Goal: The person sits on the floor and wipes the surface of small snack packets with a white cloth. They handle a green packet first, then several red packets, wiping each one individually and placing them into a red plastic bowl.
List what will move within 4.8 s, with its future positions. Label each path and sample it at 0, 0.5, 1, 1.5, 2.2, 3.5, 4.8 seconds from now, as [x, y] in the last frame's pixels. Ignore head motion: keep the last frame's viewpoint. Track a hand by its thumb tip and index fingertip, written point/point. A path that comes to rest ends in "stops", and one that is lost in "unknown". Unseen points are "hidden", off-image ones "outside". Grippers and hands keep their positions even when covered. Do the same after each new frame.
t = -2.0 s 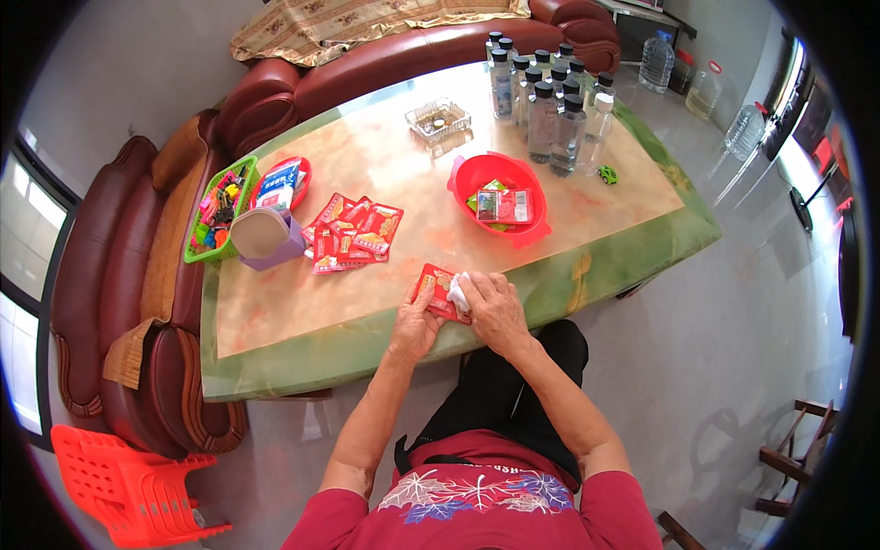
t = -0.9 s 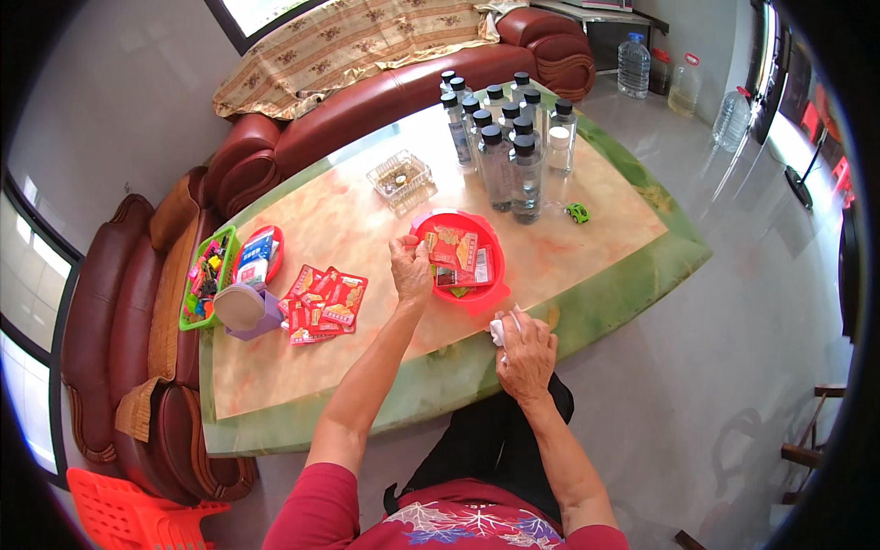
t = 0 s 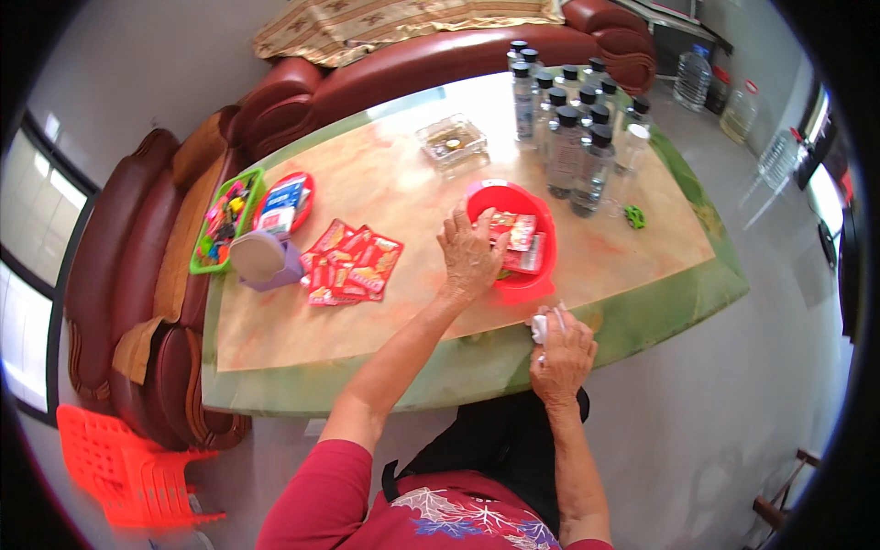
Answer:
white cloth: [539, 329] [541, 323] [545, 319] [440, 359] [457, 373] [464, 337] [447, 363]
red snack packet: [359, 282] [354, 288] [439, 354] [439, 352] [433, 354] stops
left hand: [503, 237]/[487, 211] [419, 309]/[392, 280] [458, 408]/[448, 367] [454, 406]/[439, 368] [460, 406]/[447, 370] [458, 411]/[443, 376] [440, 387]/[439, 374]
right hand: [543, 342]/[550, 310] [549, 338]/[553, 306] [551, 335]/[553, 304] [450, 375]/[443, 348] [475, 391]/[458, 362] [485, 352]/[468, 324] [456, 376]/[450, 350]

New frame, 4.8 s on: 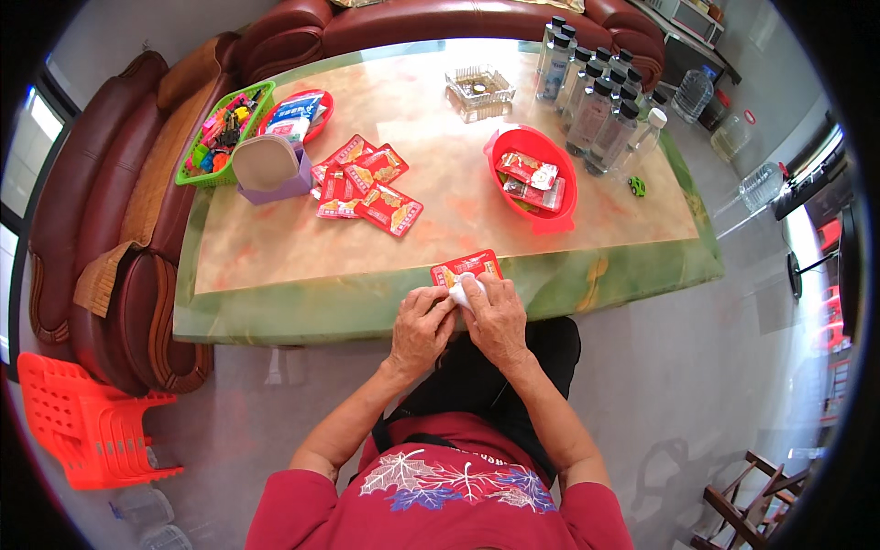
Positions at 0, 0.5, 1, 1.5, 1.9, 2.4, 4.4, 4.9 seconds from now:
white cloth: [462, 290] [450, 268] [488, 294] [512, 312] [484, 261] [485, 259] [465, 275] [463, 323]
red snack packet: [466, 274] [464, 272] [469, 278] [476, 286] [463, 269] [450, 261] [450, 308] [462, 296]
left hand: [452, 315]/[454, 300] [453, 316]/[453, 303] [454, 305]/[452, 280] [475, 279]/[464, 250] [465, 250]/[476, 244] [436, 249]/[461, 230] [442, 272]/[470, 259] [436, 271]/[476, 266]
right hand: [468, 305]/[469, 276] [455, 279]/[457, 265] [490, 309]/[494, 292] [511, 314]/[516, 297] [484, 271]/[495, 249] [486, 275]/[495, 248] [469, 290]/[475, 264] [464, 336]/[470, 312]

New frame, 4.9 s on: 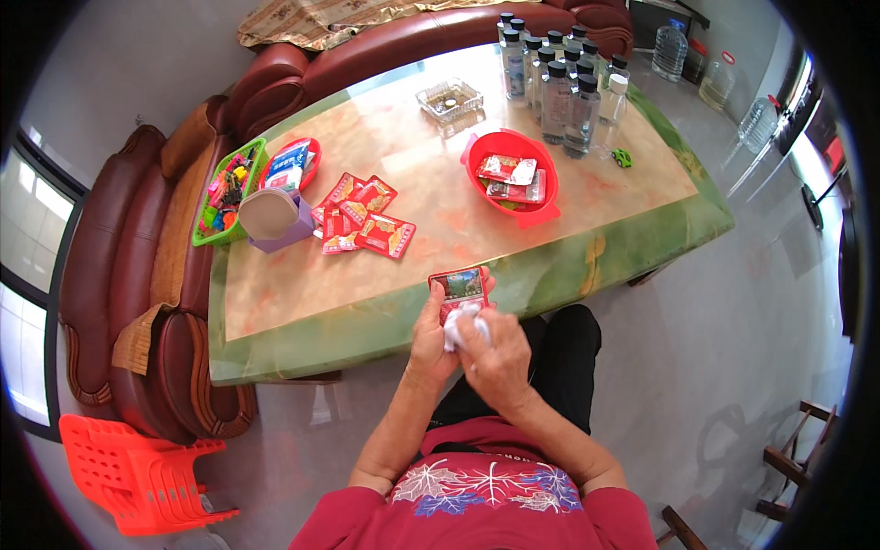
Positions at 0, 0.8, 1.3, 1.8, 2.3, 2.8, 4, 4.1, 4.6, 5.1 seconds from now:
white cloth: [463, 326] [457, 279] [474, 323] [483, 281] [458, 287] [491, 285] [509, 302] [529, 287] stops
red snack packet: [461, 301] [457, 324] [455, 300] [463, 311] [467, 293] [469, 308] [470, 263] [475, 241] [518, 178] [519, 193]
left hand: [430, 282]/[470, 271] [430, 293]/[466, 275] [421, 289]/[459, 266] [434, 295]/[465, 271] [425, 291]/[470, 268] [437, 293]/[475, 271] [457, 252]/[464, 239] [464, 226]/[470, 216] [514, 168]/[510, 150] [515, 180]/[507, 155]
right hand: [468, 338]/[466, 314] [463, 297]/[456, 271] [479, 337]/[479, 313] [482, 299]/[486, 269] [467, 309]/[454, 284] [493, 300]/[490, 278] [514, 317]/[514, 295] [534, 304]/[536, 280] [540, 298]/[543, 273] [544, 298]/[545, 273]

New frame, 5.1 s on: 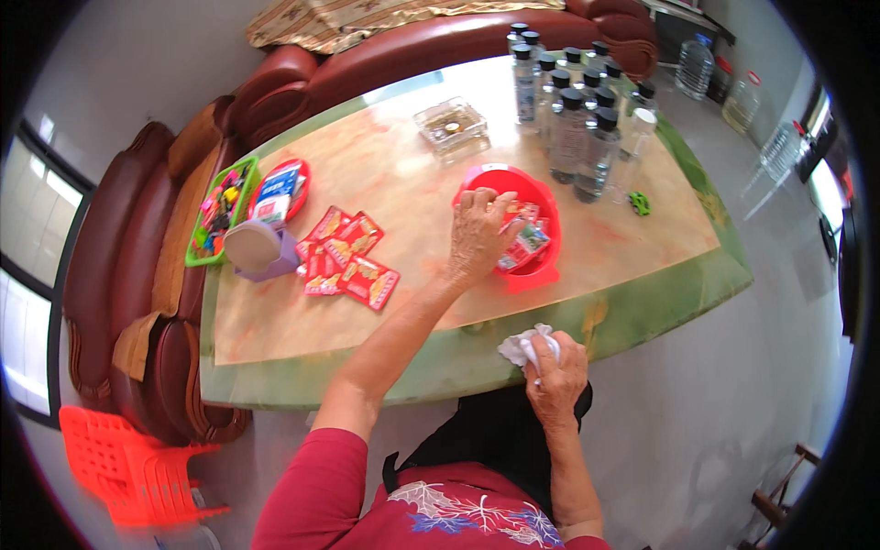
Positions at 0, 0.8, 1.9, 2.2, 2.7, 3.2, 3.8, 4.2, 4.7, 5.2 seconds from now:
white cloth: [527, 346] [530, 339] [448, 323] [451, 362] [441, 321] [466, 334] [423, 348] [474, 320] [478, 322] [429, 374]
red snack packet: [367, 282] [441, 349] [442, 374] [442, 368] [443, 375] [437, 347] [455, 344] [442, 353] [446, 352] [448, 347]
left hand: [519, 226]/[512, 197] [463, 396]/[457, 363] [451, 397]/[456, 389] [452, 399]/[456, 391] [451, 397]/[454, 389] [428, 347]/[439, 332] [412, 342]/[437, 332] [430, 348]/[442, 335] [427, 346]/[442, 335] [403, 335]/[448, 336]
right hand: [536, 360]/[540, 337] [538, 349]/[543, 327] [456, 335]/[448, 313] [462, 377]/[451, 358] [452, 331]/[448, 312] [471, 349]/[474, 323] [430, 362]/[421, 342] [473, 336]/[473, 313] [478, 342]/[477, 314] [436, 382]/[424, 366]

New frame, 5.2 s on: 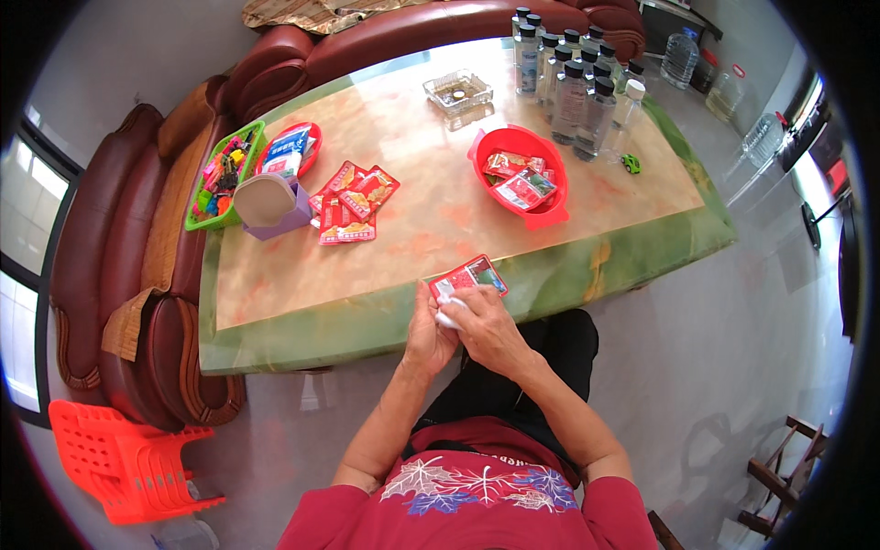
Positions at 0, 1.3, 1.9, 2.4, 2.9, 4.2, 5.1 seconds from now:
white cloth: [448, 315] [510, 278] [475, 293] [448, 316] [462, 331] [523, 321] [558, 290]
red snack packet: [467, 285] [481, 305] [459, 323] [481, 298] [448, 302] [485, 289] [512, 290]
left hand: [419, 281]/[461, 281] [462, 294]/[471, 286] [457, 295]/[485, 276] [456, 295]/[500, 275] [437, 287]/[457, 273] [440, 289]/[448, 284] [489, 297]/[494, 299]
right hand: [455, 323]/[444, 306] [514, 293]/[515, 267] [478, 314]/[475, 284] [452, 336]/[448, 308] [459, 360]/[457, 330] [523, 311]/[524, 293] [552, 276]/[544, 278]

